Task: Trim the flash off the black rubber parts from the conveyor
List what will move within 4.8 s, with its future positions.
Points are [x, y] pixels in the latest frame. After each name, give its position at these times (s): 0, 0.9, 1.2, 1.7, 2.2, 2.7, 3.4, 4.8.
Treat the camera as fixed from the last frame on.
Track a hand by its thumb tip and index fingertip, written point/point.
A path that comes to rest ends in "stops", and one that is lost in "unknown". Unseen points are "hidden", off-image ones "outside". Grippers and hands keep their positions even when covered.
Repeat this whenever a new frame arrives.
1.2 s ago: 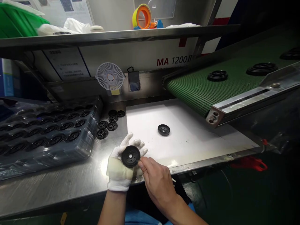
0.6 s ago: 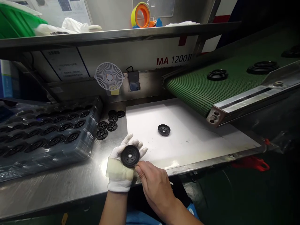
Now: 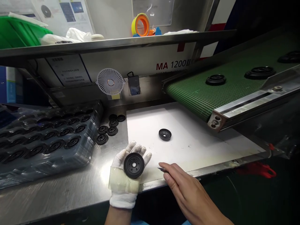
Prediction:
black round rubber part: [134, 166] [135, 172] [130, 180] [129, 184] [131, 184] [133, 183] [132, 176] [141, 183]
white utility knife: [176, 177] [201, 184] [167, 168] [168, 174] [171, 176] [169, 176] [180, 168] [170, 165]
left hand: [127, 151]/[132, 143] [130, 160]/[139, 158] [127, 164]/[141, 167] [125, 167]/[139, 170] [129, 167]/[140, 169] [130, 168]/[141, 171] [139, 173]/[138, 164] [154, 187]/[150, 180]
right hand: [168, 176]/[160, 164] [168, 170]/[165, 171] [146, 176]/[148, 176] [144, 176]/[147, 176] [145, 176]/[148, 178] [144, 176]/[148, 180] [160, 167]/[161, 170] [152, 174]/[154, 174]

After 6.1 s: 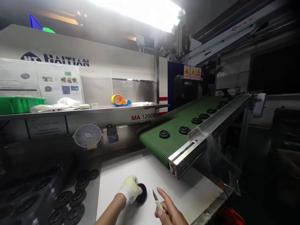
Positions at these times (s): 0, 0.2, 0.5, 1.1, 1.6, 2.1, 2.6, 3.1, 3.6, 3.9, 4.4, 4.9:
black round rubber part: [141, 193] [124, 211] outside outside outside outside outside outside outside outside outside outside
white utility knife: hidden [147, 207] outside outside outside outside outside outside outside outside outside outside

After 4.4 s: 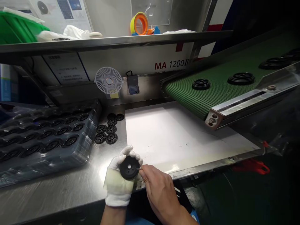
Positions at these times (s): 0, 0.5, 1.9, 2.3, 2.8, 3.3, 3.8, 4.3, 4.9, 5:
black round rubber part: [129, 167] [128, 167] [130, 167] [129, 165] [129, 164] [129, 166] [126, 164] [130, 167] [143, 171] [141, 173]
white utility knife: [159, 180] [156, 182] [158, 181] [154, 186] [153, 185] [154, 187] [157, 180] [168, 180] [176, 185] [179, 184]
left hand: [127, 155]/[129, 148] [126, 154]/[128, 146] [126, 155]/[127, 147] [127, 153]/[128, 145] [125, 153]/[124, 146] [126, 152]/[126, 147] [120, 152]/[122, 146] [122, 155]/[126, 146] [136, 160]/[139, 147] [135, 160]/[139, 149]
right hand: [143, 171]/[143, 178] [140, 173]/[141, 181] [143, 171]/[143, 179] [139, 176]/[139, 184] [137, 176]/[138, 184] [139, 177]/[139, 184] [154, 182]/[147, 173] [165, 166]/[160, 156] [154, 166]/[155, 165] [154, 164]/[155, 159]

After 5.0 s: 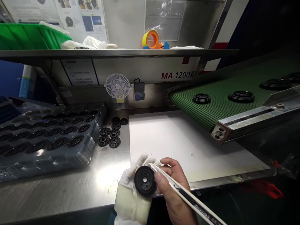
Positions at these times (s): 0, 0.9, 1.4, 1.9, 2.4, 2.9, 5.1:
black round rubber part: [145, 181] [139, 183] [140, 184] [141, 185] [141, 182] [142, 175] [129, 135]
black round rubber part: [202, 98] [202, 98] [202, 98] [202, 98] [202, 98] [202, 98] [197, 111]
white utility knife: [187, 197] [178, 189] [177, 189] [177, 189] [176, 186] [180, 174] hidden
left hand: [139, 167]/[143, 155] [134, 166]/[136, 162] [135, 167]/[136, 163] [135, 168]/[137, 165] [135, 166]/[137, 163] [146, 174]/[148, 170] [186, 110]/[182, 108]
right hand: [160, 173]/[160, 167] [152, 179]/[153, 183] [151, 180]/[153, 185] [152, 180]/[153, 185] [152, 178]/[153, 183] [164, 171]/[163, 171] unknown

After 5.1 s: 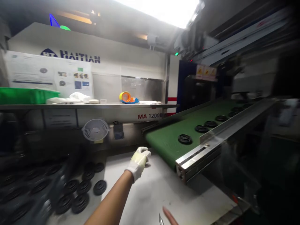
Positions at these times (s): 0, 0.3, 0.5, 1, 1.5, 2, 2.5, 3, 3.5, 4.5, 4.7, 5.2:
black round rubber part: [147, 157] outside outside outside outside outside outside outside outside outside outside outside
left hand: [149, 152]/[148, 150] [92, 219]/[96, 216] outside/[91, 223] outside outside/[98, 222] [95, 224]/[96, 219] [98, 222]/[100, 219] outside/[103, 214] outside/[96, 214] [96, 220]/[96, 213] outside/[102, 209] [94, 224]/[95, 219]

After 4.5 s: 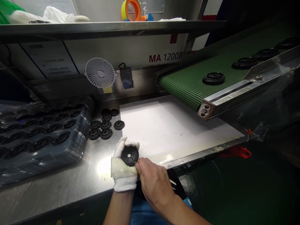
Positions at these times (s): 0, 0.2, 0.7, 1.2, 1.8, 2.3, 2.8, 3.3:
black round rubber part: [130, 155] [130, 157] [130, 159] stops
left hand: [125, 142]/[123, 139] [126, 147]/[128, 137] [124, 145]/[124, 142] [124, 146]/[125, 143] [125, 146]/[124, 143] [127, 148]/[127, 142] [127, 149]/[131, 139] [127, 149]/[131, 141]

